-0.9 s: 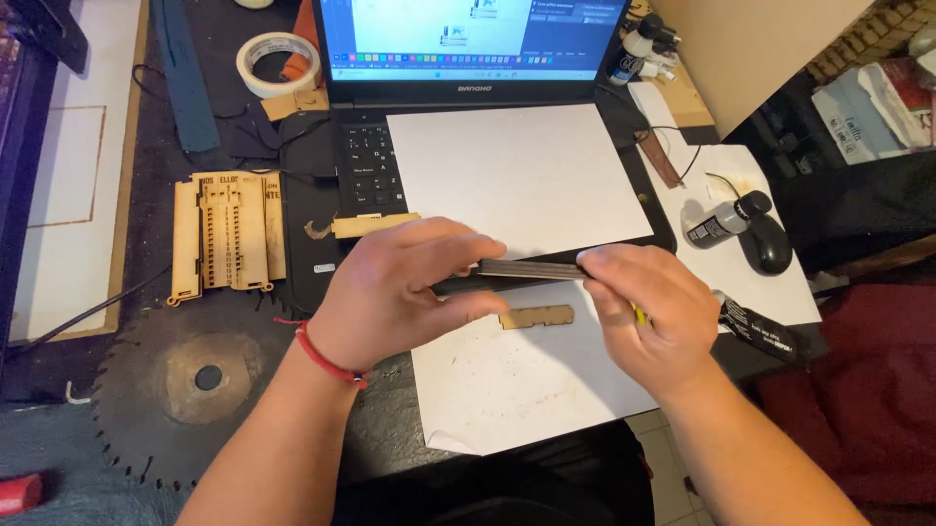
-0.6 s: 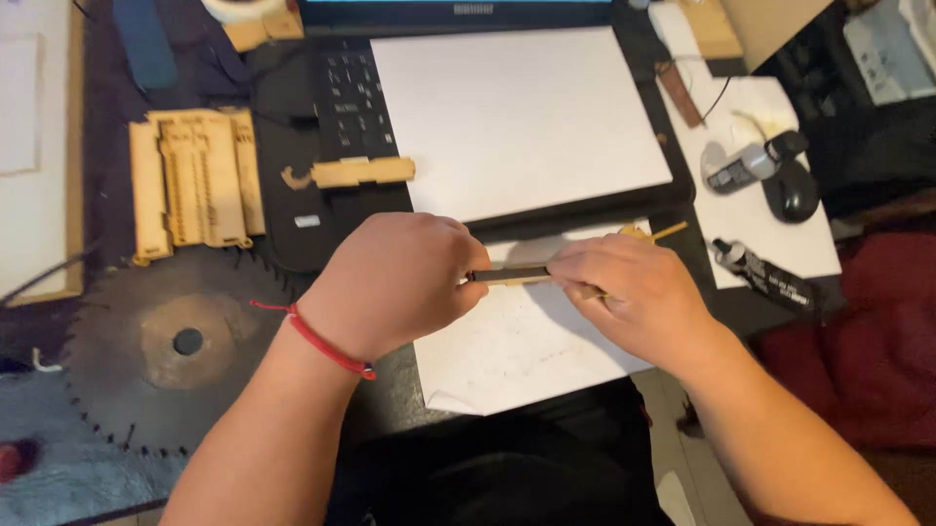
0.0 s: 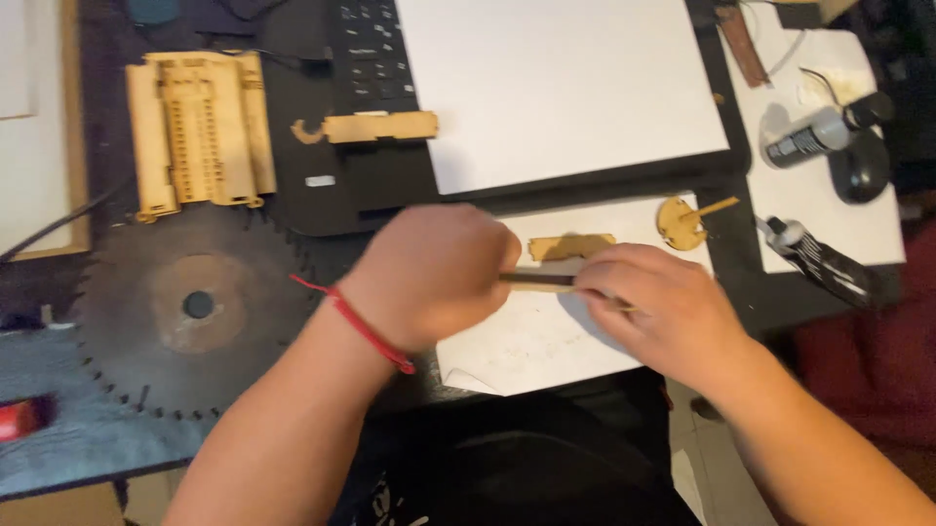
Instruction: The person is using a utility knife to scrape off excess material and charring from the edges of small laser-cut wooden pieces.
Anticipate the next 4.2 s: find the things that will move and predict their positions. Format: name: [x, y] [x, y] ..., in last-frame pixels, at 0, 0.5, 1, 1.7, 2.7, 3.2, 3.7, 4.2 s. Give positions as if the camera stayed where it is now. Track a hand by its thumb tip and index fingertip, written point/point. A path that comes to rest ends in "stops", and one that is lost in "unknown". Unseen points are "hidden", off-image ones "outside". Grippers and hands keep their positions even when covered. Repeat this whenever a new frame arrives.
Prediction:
notched wooden strip: [538, 279] [394, 179] [387, 170] stops
notched wooden strip: [572, 247] [572, 247] [572, 247] [575, 252] [602, 238] [622, 222] [593, 228] [599, 230]
yellow utility knife: [626, 307] [651, 282] [629, 259] [635, 252] [715, 272] [723, 266] [677, 270] [645, 259]
left hand: [491, 263]/[470, 284] [346, 182]/[345, 197] [343, 179]/[328, 201] [423, 131]/[351, 186] [564, 227]/[554, 229] [572, 229]/[582, 183] [588, 260]/[605, 193] [603, 264]/[620, 225]
right hand: [589, 291]/[581, 288] [609, 279]/[602, 255] [597, 262]/[585, 230] [609, 260]/[606, 245] [641, 246]/[653, 246] [672, 249]/[685, 227] [639, 250]/[633, 236] [614, 243]/[610, 223]

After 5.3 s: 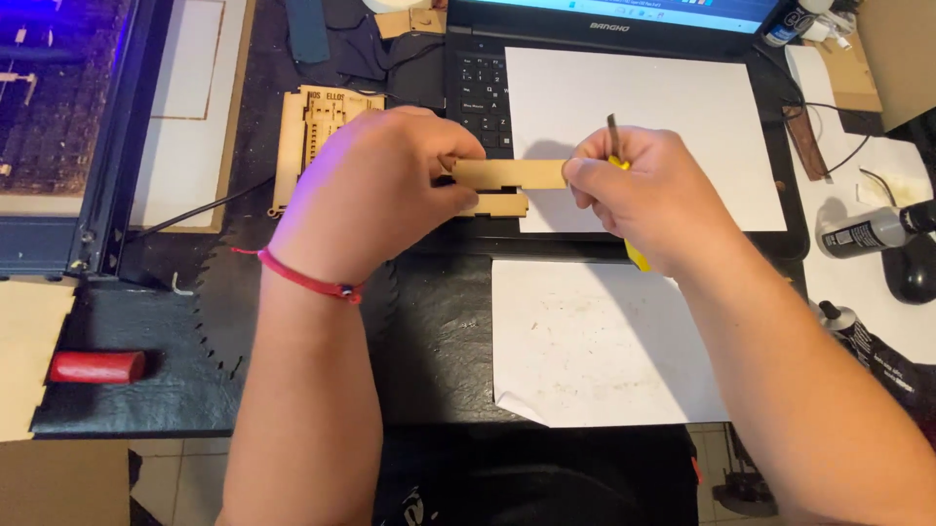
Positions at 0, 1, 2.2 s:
notched wooden strip: [509, 174] [478, 170] [505, 174]
yellow utility knife: [626, 194] [580, 197] [640, 351]
left hand: [458, 194]/[470, 189] [430, 219]/[437, 198] [488, 195]/[460, 195]
right hand: [575, 168]/[583, 183] [546, 197]/[541, 218] [611, 358]/[635, 344]

